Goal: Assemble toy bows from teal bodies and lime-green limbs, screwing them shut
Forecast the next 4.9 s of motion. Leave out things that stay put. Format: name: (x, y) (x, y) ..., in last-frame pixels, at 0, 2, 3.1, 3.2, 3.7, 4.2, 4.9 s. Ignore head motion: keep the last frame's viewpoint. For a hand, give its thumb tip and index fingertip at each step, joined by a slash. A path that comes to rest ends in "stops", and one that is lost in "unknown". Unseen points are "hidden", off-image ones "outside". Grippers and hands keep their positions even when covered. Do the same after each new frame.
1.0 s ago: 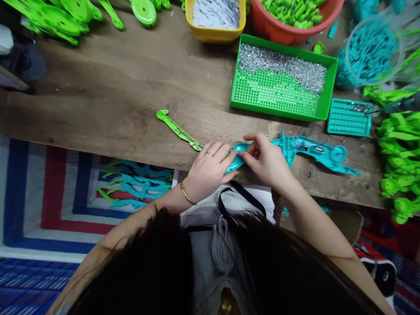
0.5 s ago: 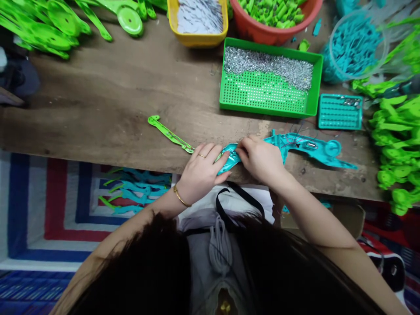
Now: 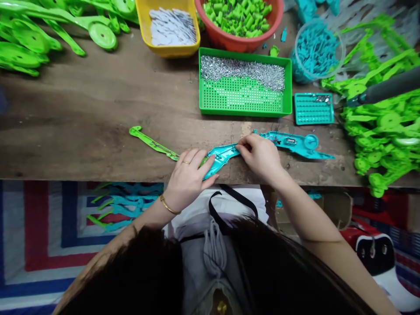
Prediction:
lime-green limb half with open channel: (161, 148) (174, 145) (173, 142) stops
left hand: (217, 174)/(214, 158) (134, 140)/(140, 140) (149, 128)/(144, 121) (149, 128)/(144, 121) (116, 48)/(107, 48) (135, 13)/outside outside

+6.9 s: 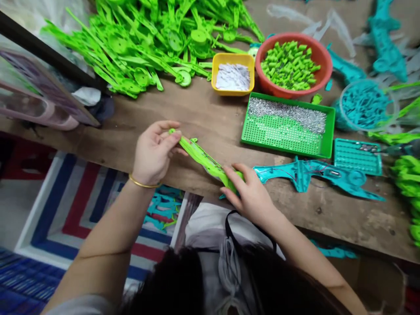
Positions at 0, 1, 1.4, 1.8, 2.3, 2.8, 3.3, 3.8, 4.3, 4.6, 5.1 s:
teal bow body: (300, 172) (300, 172) (301, 172) (300, 173) (302, 170) (300, 177) (302, 175) (305, 176) stops
translucent curved blade insert: (211, 169) (211, 169) (209, 168) (210, 177) (207, 176) (199, 175) hidden hidden hidden (204, 186) (194, 179)
lime-green limb cover half: (203, 158) (214, 163) (212, 161) (202, 159) (203, 165) (198, 166) (190, 175) (190, 174) (189, 174) (194, 176) (190, 176)
left hand: (185, 133)/(182, 127) (194, 143)/(191, 142) (202, 146)/(193, 143) (215, 161)/(203, 153) (198, 152)/(193, 149) (190, 153)/(185, 148) (219, 183)/(212, 177) (209, 183)/(208, 176) (201, 179)/(198, 171) (198, 180)/(194, 172) (222, 187)/(217, 179)
right hand: (223, 188)/(224, 166) (228, 188)/(230, 170) (229, 188)/(232, 171) (215, 176)/(225, 174) (214, 178)/(225, 178) (206, 179)/(210, 173) (217, 186)/(218, 182) (213, 180)/(214, 183) (208, 178)/(211, 182) (215, 188)/(220, 182) (224, 191)/(229, 184)

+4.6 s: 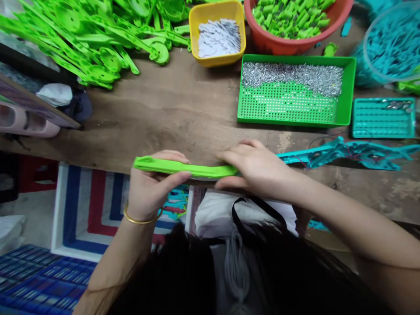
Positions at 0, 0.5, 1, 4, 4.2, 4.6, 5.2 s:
teal bow body: (326, 153) (323, 152) (326, 161) (350, 214) stops
translucent curved blade insert: (200, 179) (189, 173) (177, 167) hidden hidden hidden hidden
lime-green limb cover half: (187, 169) (187, 169) (185, 160) hidden hidden hidden hidden
left hand: (191, 173)/(186, 164) (222, 177)/(215, 168) (233, 186)/(230, 183) outside outside outside outside
right hand: (213, 179)/(219, 171) (225, 180)/(229, 172) (222, 178)/(229, 168) outside outside/(411, 275) outside/(415, 261) outside/(402, 242)

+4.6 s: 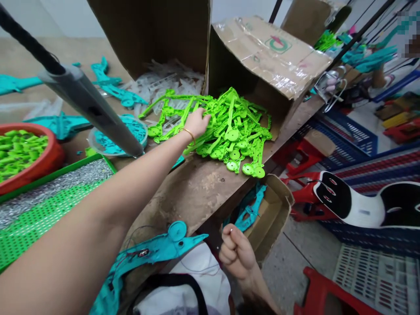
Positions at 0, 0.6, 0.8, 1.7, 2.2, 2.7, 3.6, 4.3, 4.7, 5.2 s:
teal bow body: (113, 284) (113, 284) (113, 284) outside (91, 308) (96, 276) stops
lime-green limb half with open channel: hidden (228, 105) (204, 137) (176, 200) (183, 203) (176, 206) (187, 198) (190, 190) (190, 194) (186, 197)
left hand: (208, 117)/(206, 111) (229, 136)/(236, 132) (207, 176)/(206, 171) (167, 240)/(171, 224) (173, 238)/(182, 221) (189, 228)/(197, 222) (186, 196)/(188, 197) (189, 201)/(191, 199) (188, 200)/(192, 196) (183, 197)/(186, 195)
right hand: (231, 231)/(225, 234) (224, 231)/(219, 224) (219, 231)/(217, 224) (205, 233)/(207, 228) (204, 231)/(206, 226) (190, 235)/(190, 231) (196, 186)/(196, 186) (195, 181)/(195, 184) (197, 193)/(191, 186) (191, 195)/(189, 196)

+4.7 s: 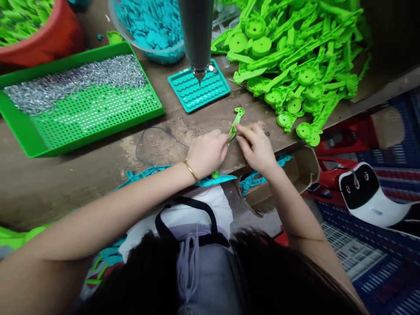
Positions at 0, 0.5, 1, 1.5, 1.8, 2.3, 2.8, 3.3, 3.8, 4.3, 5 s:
lime-green limb half with open channel: (230, 136) (227, 139) (229, 139) (227, 139) (228, 137) (226, 139) (223, 141) (224, 142) (226, 143) (227, 144) (229, 137)
left hand: (226, 143)/(229, 140) (226, 137)/(228, 137) (230, 140)/(233, 134) (231, 137)/(233, 134) (226, 141)/(234, 126) (226, 143)/(233, 130) (219, 148)/(220, 149) (221, 150)/(222, 150) (220, 151)/(220, 151) (220, 160)/(220, 156) (218, 160)/(223, 155)
right hand: (237, 139)/(231, 129) (231, 139)/(227, 139) (236, 138)/(232, 138) (232, 139)/(228, 139) (233, 142)/(227, 140) (234, 144)/(230, 144) (227, 150)/(224, 149) (226, 151)/(224, 149) (227, 152)/(226, 154) (227, 153)/(226, 158) (222, 151)/(221, 148)

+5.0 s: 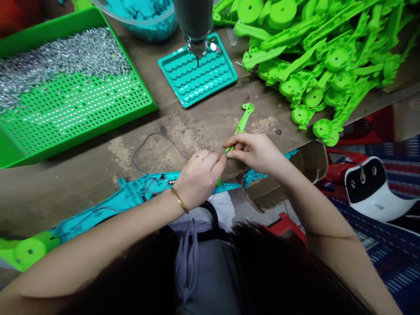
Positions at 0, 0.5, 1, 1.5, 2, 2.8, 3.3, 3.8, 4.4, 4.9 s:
lime-green limb half with open channel: (234, 138) (234, 140) (236, 136) (232, 144) (232, 146) (228, 152) (225, 138) (222, 137) (219, 135) (214, 135)
left hand: (222, 166)/(226, 158) (221, 166)/(226, 158) (222, 161)/(233, 148) (218, 164)/(218, 159) (222, 174)/(222, 171) (207, 183)/(213, 178) (171, 182)/(185, 172) (165, 171)/(180, 171) (160, 173)/(178, 167) (155, 172)/(175, 166)
right hand: (226, 153)/(225, 149) (235, 142)/(234, 142) (238, 145)/(235, 139) (242, 145)/(236, 139) (229, 164)/(225, 161) (224, 174)/(222, 169) (213, 158)/(216, 154) (216, 160)/(210, 157) (211, 163)/(208, 156) (196, 170)/(194, 160)

